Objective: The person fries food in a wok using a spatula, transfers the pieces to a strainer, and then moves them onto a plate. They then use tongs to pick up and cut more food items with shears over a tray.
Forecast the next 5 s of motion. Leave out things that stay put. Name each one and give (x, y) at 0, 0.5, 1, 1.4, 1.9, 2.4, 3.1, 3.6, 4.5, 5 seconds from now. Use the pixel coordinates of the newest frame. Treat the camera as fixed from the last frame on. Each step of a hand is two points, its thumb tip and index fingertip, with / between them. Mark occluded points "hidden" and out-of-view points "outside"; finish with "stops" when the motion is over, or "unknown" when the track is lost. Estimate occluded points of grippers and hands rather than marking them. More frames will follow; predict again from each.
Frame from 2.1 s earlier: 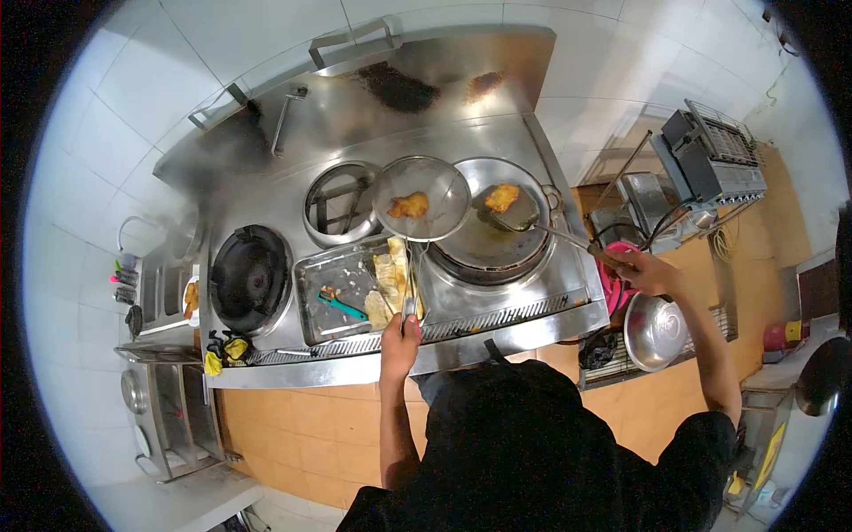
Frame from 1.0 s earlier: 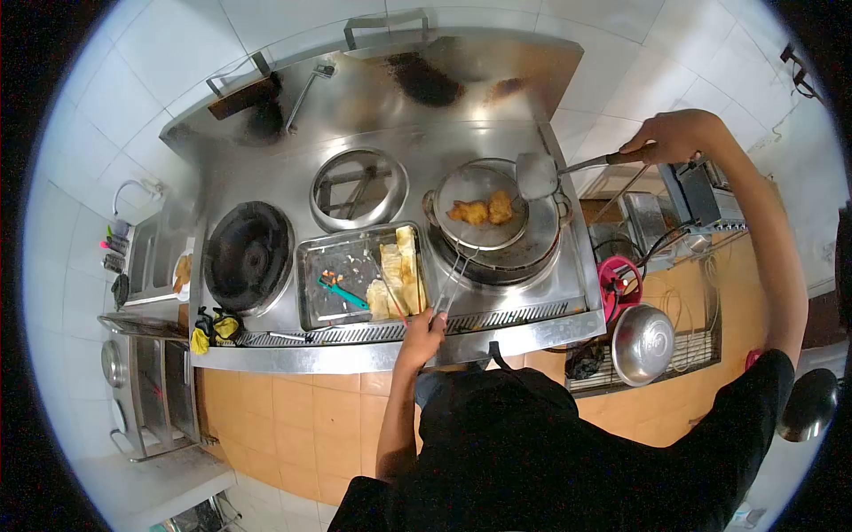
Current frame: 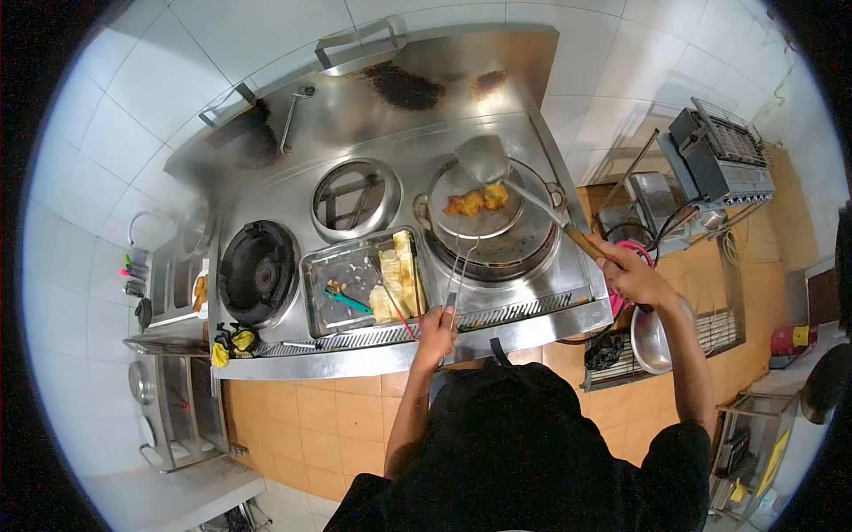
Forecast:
round wire mesh strainer: (477, 199) (480, 200) (474, 206) (441, 192) (407, 182) (402, 188) (396, 190) (403, 203) (448, 177) (443, 185)
long metal spatula with wooden handle: (539, 205) (557, 184) (555, 194) (547, 239) (520, 271) (488, 292) (458, 297) (484, 313) (569, 265) (568, 267)
irregular golden fried piece: (465, 203) (465, 203) (461, 209) (432, 197) (397, 185) (391, 190) (386, 193) (392, 204) (436, 181) (433, 190)
oblong golden fried piece: (494, 196) (488, 185) (479, 185) (448, 171) (414, 159) (412, 167) (405, 169) (412, 182) (456, 154) (448, 162)
left hand: (452, 305)/(452, 324) (445, 309)/(446, 327) (439, 315)/(440, 329) (417, 309)/(421, 324) (376, 302)/(378, 317) (358, 302)/(359, 315) (356, 310)/(355, 322) (358, 316)/(358, 326) (417, 316)/(420, 329) (438, 320)/(438, 333)
right hand: (600, 262)/(590, 237) (607, 262)/(601, 232) (602, 268)/(597, 240) (566, 313)/(570, 282) (520, 337)/(511, 327) (463, 350)/(458, 364) (427, 343)/(431, 352) (464, 367)/(465, 374) (607, 305)/(617, 297) (615, 296)/(625, 281)

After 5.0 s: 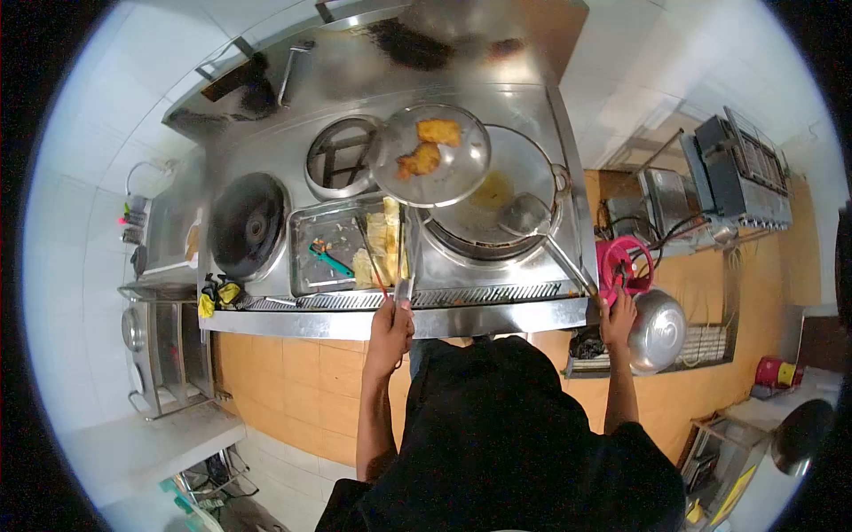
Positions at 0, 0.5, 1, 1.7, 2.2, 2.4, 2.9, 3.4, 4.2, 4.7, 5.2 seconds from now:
round wire mesh strainer: (431, 157) (458, 173) (424, 179) (394, 169) (377, 179) (377, 182) (372, 182) (372, 182) (371, 187) stops
irregular golden fried piece: (419, 161) (448, 173) (414, 178) (387, 168) (371, 177) (371, 179) (365, 181) (365, 181) (364, 186) stops
oblong golden fried piece: (439, 132) (471, 151) (437, 163) (402, 150) (384, 161) (384, 164) (377, 166) (377, 166) (376, 172) stops
red-handled metal tongs: (383, 258) (383, 258) (386, 259) (379, 275) (366, 282) stops
left hand: (408, 300)/(408, 313) (408, 293)/(407, 305) (358, 282)/(363, 285) (341, 281)/(347, 282) (335, 284)/(341, 286) (336, 286)/(343, 288) (334, 286)/(339, 288) (334, 287)/(339, 292) (332, 291)/(340, 294) stops
right hand: (606, 297)/(619, 283) (530, 303)/(532, 287) (381, 290)/(396, 273) (395, 304)/(402, 295) (387, 308)/(388, 312) (388, 304)/(388, 309) (394, 301)/(392, 308) (393, 298)/(388, 302) (388, 302)/(387, 307) stops

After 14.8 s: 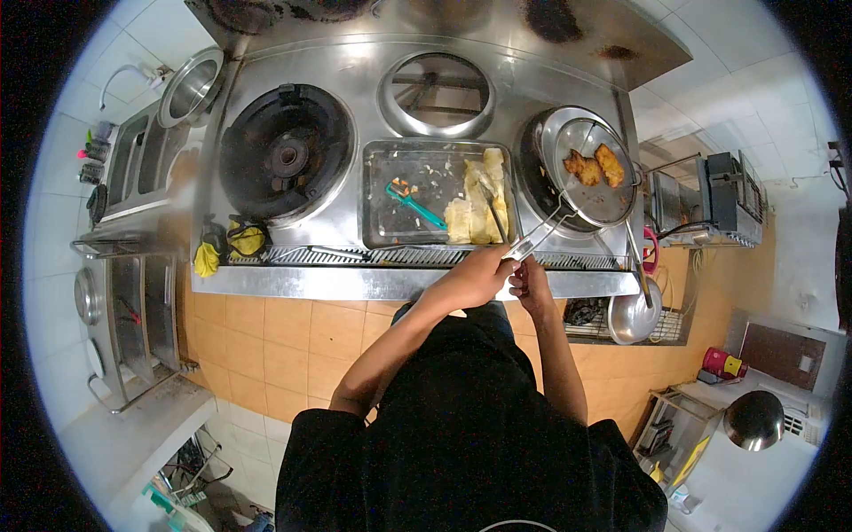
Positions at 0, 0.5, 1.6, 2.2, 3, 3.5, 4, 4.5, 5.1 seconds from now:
round wire mesh strainer: (594, 173) (594, 171) (597, 172) (593, 175) (588, 163) (580, 144) (587, 127) (629, 137) (613, 147)
irregular golden fried piece: (583, 168) (584, 165) (585, 166) (582, 169) (577, 161) (567, 138) (575, 122) (620, 133) (606, 143)
oblong golden fried piece: (608, 165) (610, 162) (611, 164) (607, 167) (603, 156) (597, 132) (604, 116) (645, 129) (627, 136)
red-handled metal tongs: (501, 227) (498, 229) (502, 225) (505, 222) (501, 235) (524, 257) (518, 258) (555, 265) (589, 287)
left hand: (513, 261)/(510, 256) (514, 257)/(510, 254) (513, 259)/(513, 250) (515, 258)/(514, 251) (512, 253)/(508, 250) (500, 240)/(492, 241) (501, 228)/(493, 233) (552, 220)/(544, 222) (553, 239)/(545, 240)
right hand: (523, 248)/(514, 259) (522, 252)/(510, 267) (518, 243)/(505, 245) (527, 232)/(509, 241) (527, 257)/(508, 265) (538, 268)/(517, 272) (529, 270)/(513, 276) (569, 288)/(548, 288) (608, 310)/(584, 307)

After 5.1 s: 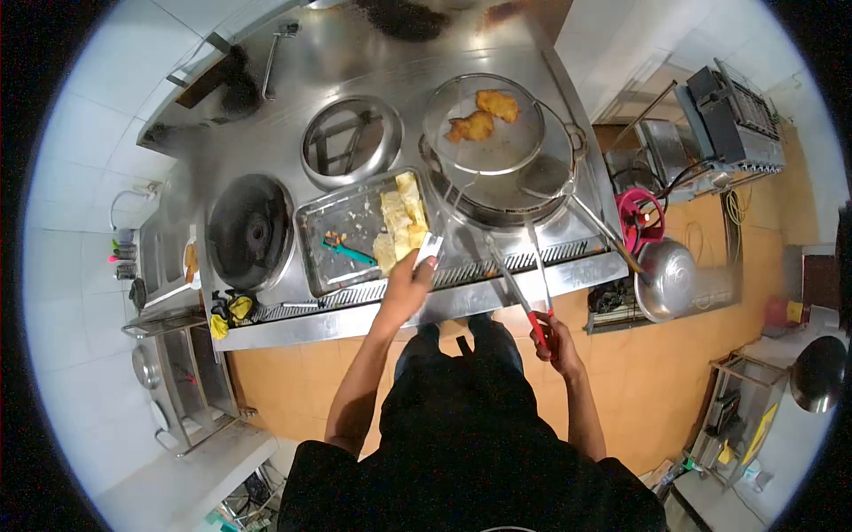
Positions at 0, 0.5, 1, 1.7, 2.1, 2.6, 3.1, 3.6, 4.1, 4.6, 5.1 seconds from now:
round wire mesh strainer: (483, 126) (271, 217) (166, 294) (163, 282) (159, 280) (156, 284) (157, 288) (157, 291) (157, 291) (152, 293) (143, 284)
irregular golden fried piece: (471, 126) (263, 221) (164, 299) (161, 285) (157, 282) (154, 285) (156, 290) (155, 292) (156, 292) (151, 294) (142, 285)
oblong golden fried piece: (497, 105) (272, 191) (161, 281) (162, 273) (158, 270) (155, 275) (157, 281) (170, 274) (175, 272) stops
red-handled metal tongs: (528, 290) (430, 297) (256, 299) (176, 287) (180, 274) (171, 291) (172, 290) (183, 286) (189, 287) stops
left hand: (433, 258)/(432, 259) (278, 348)/(282, 355) (197, 367)/(203, 368) (174, 338)/(178, 344) (162, 337)/(166, 339) (159, 337)/(162, 342) (160, 343)/(164, 344) (158, 345)/(161, 346) (158, 345)/(162, 346) (155, 344)/(158, 344) (150, 334)/(153, 334)
right hand: (555, 313)/(531, 313) (450, 341)/(429, 323) (274, 331)/(268, 320) (183, 303)/(191, 311) (182, 293)/(194, 292) (177, 306)/(176, 294) (182, 305)/(174, 297) (195, 305)/(188, 290) (191, 298)/(204, 302) (194, 304)/(201, 312) (197, 303)/(205, 312)

